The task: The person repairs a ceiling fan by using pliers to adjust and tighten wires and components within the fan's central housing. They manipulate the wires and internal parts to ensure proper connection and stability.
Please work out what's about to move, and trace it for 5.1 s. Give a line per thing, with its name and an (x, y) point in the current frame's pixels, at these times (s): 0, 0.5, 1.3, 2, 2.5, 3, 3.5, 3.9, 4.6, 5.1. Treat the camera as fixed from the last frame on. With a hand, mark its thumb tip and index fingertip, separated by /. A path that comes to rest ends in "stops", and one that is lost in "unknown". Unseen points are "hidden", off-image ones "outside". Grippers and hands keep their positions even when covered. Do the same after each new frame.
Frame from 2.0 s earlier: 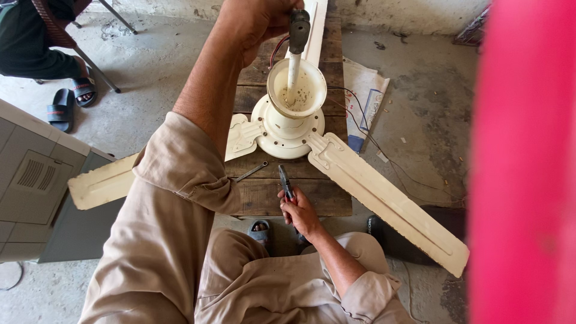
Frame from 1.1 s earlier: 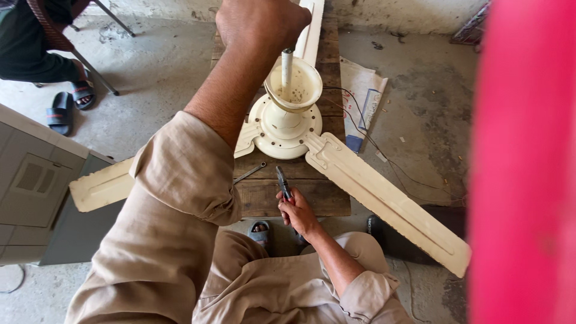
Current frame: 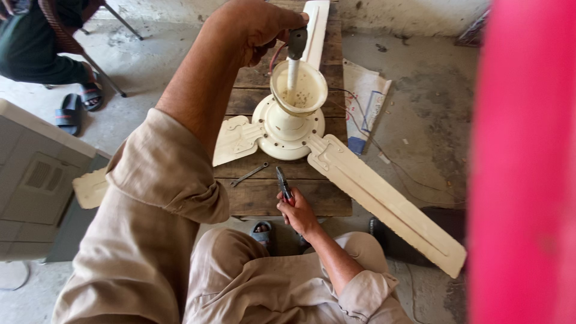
red-handled pliers: (285, 188) (342, 83) (325, 43) (331, 39) (316, 39) (314, 40) (310, 42) (310, 41) (308, 42) (335, 50)
cream three-blade ceiling fan: (288, 126) (293, 124) (289, 126) (289, 125) (291, 126) (289, 126) (290, 126) (292, 125) (292, 126) (310, 134)
left hand: (302, 18)/(289, 43) (302, 30)/(283, 41) (291, 32)/(285, 22) (293, 34)/(286, 27) (286, 38)/(288, 27) (282, 40)/(284, 29) (283, 36)/(285, 22) (285, 42)/(286, 23) (287, 51)/(287, 27) (320, 56)/(317, 28)
right hand: (280, 204)/(281, 198) (302, 100)/(324, 87) (298, 54)/(312, 41) (297, 51)/(317, 38) (282, 56)/(303, 42) (283, 58)/(301, 46) (284, 56)/(299, 45) (284, 57)/(299, 45) (282, 57)/(298, 48) (311, 69)/(322, 53)

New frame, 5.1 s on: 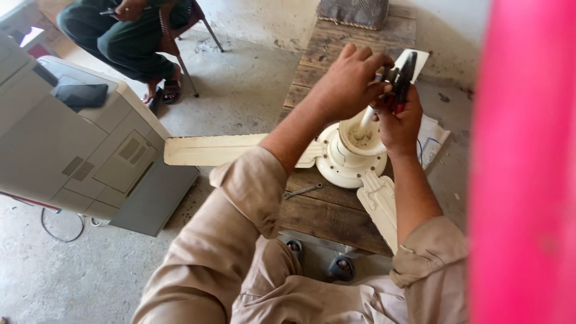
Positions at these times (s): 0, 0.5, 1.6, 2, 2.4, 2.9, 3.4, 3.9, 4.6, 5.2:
red-handled pliers: (402, 85) (408, 87) (405, 79) (408, 77) (413, 78) (408, 75) (401, 75) (397, 72) (384, 74) (387, 73)
cream three-blade ceiling fan: (352, 156) (350, 161) (349, 153) (345, 152) (338, 150) (334, 146) (333, 148) (343, 145) (349, 147) (349, 146)
left hand: (387, 89)/(391, 63) (394, 90)/(401, 67) (357, 68)/(376, 65) (360, 64)/(370, 58) (374, 66)/(367, 55) (379, 71)/(374, 65) (373, 74)/(374, 65) (365, 73)/(371, 55) (362, 77)/(362, 53) (365, 85)/(369, 51)
right hand: (374, 98)/(388, 86) (377, 101)/(393, 89) (375, 94)/(389, 78) (378, 95)/(388, 80) (383, 97)/(392, 79) (377, 96)/(389, 79) (370, 96)/(381, 82) (366, 90)/(378, 74) (359, 86)/(370, 79) (364, 82)/(373, 78)

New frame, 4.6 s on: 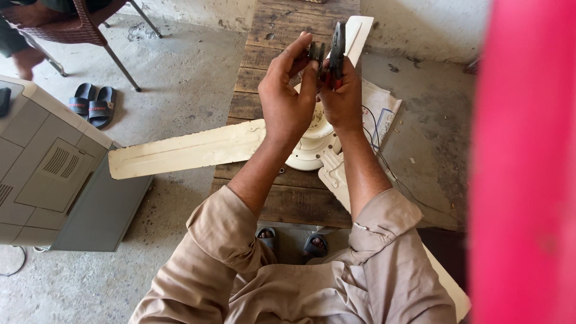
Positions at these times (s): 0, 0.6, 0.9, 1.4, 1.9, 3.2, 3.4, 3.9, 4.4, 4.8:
red-handled pliers: (336, 58) (339, 56) (333, 55) (331, 55) (331, 61) (340, 73) (361, 70) (361, 30) (352, 34) (354, 33)
cream three-blade ceiling fan: (309, 138) (308, 137) (309, 136) (309, 136) (308, 133) (308, 132) (308, 125) (308, 127) stops
left hand: (311, 62)/(308, 37) (316, 70)/(315, 34) (319, 59)/(308, 32) (316, 55)/(304, 30) (321, 56)/(304, 30) (336, 55)/(321, 31) (334, 53)/(316, 27) (309, 47)/(306, 29) (313, 43)/(312, 37) (309, 48)/(313, 31)
right hand: (312, 73)/(323, 64) (317, 68)/(325, 63) (310, 69)/(317, 59) (312, 65)/(317, 58) (311, 77)/(316, 70) (318, 91)/(326, 78) (328, 80)/(342, 65) (332, 49)/(335, 28) (326, 51)/(329, 33) (327, 50)/(331, 31)

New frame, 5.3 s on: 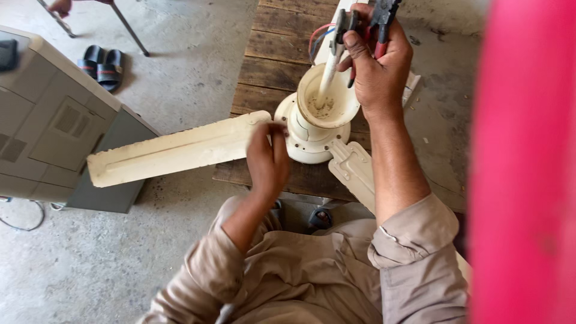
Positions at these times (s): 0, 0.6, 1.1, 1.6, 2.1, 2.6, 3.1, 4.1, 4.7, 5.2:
red-handled pliers: (378, 25) (377, 28) (370, 18) (372, 17) (401, 32) (405, 80) (425, 15) outside outside outside
cream three-blade ceiling fan: (312, 129) (308, 126) (310, 123) (311, 123) (313, 120) (313, 120) (313, 120) (313, 116) stops
small metal split pin: hidden hidden hidden hidden (305, 121) (347, 88) (350, 63) (358, 10) (356, 13) (353, 13)
left hand: (278, 131)/(279, 123) (300, 175)/(300, 170) (296, 171)/(295, 169) (294, 169)/(295, 165) (306, 125)/(305, 120) (333, 87)/(340, 85) (328, 57)/(311, 29) (356, 35)/outside (352, 34)/outside (348, 35)/(333, 16)
right hand: (345, 33)/(355, 12) (346, 31)/(354, 13) (337, 31)/(346, 10) (336, 32)/(347, 10) (359, 38)/(369, 26) (355, 92)/(370, 76) (377, 30)/(393, 19) outside (365, 5)/outside (362, 2)/outside

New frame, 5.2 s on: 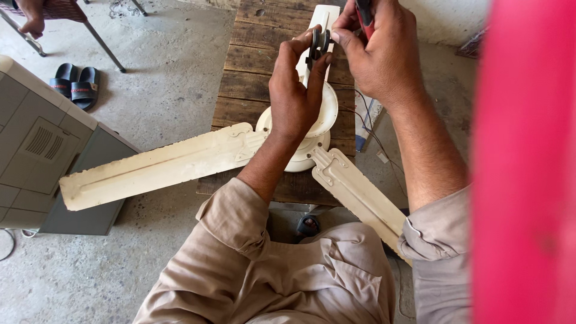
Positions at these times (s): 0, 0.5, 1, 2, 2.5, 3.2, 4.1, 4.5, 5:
red-handled pliers: (364, 16) (373, 17) (375, 18) (361, 20) (359, 20) (402, 26) (393, 108) (391, 119) (382, 118)
small metal split pin: (331, 38) (333, 37) (335, 36) hidden hidden hidden (349, 98) (355, 108) (340, 104)
left hand: (328, 58)/(312, 40) (328, 61)/(312, 43) (329, 61)/(311, 43) (326, 60)/(308, 42) (322, 59)/(304, 42) (327, 61)/(303, 34) (342, 105)/(342, 89) (346, 116)/(349, 109) (336, 103)/(333, 96)
right hand: (339, 28)/(351, 23) (338, 33)/(354, 20) (339, 32)/(354, 20) (330, 27)/(345, 29) (327, 24)/(341, 26) (351, 43)/(373, 38) (358, 112)/(372, 105) (362, 118)/(367, 115) (370, 125)/(363, 124)

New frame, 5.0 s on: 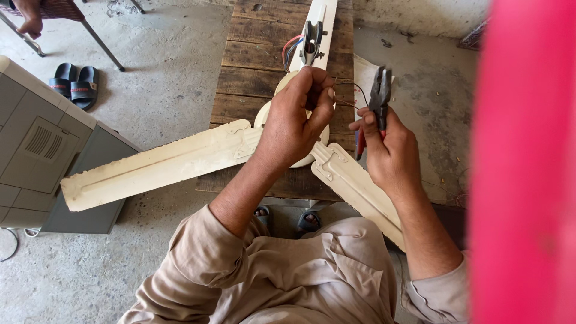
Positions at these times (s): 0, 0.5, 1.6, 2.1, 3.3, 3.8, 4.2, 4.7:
red-handled pliers: (377, 108) (362, 117) (372, 142) (374, 142) (409, 115) (398, 108) (406, 92) (384, 53)
small metal split pin: (335, 95) (348, 93) (352, 144) (355, 140) (346, 88) (348, 102) (354, 93) hidden
left hand: (331, 93)/(328, 87) (337, 98)/(340, 97) (346, 145)/(345, 156) (351, 140)/(353, 151) (335, 94)/(346, 97) (337, 105)/(348, 101) (346, 93)/(348, 89) (328, 49)/(312, 10)
right hand: (366, 115)/(359, 115) (355, 133)/(363, 112) (374, 136)/(376, 125) (377, 135)/(382, 133) (383, 117)/(371, 125) (354, 112)/(364, 106) (363, 94)/(370, 88) (352, 23)/(362, 19)

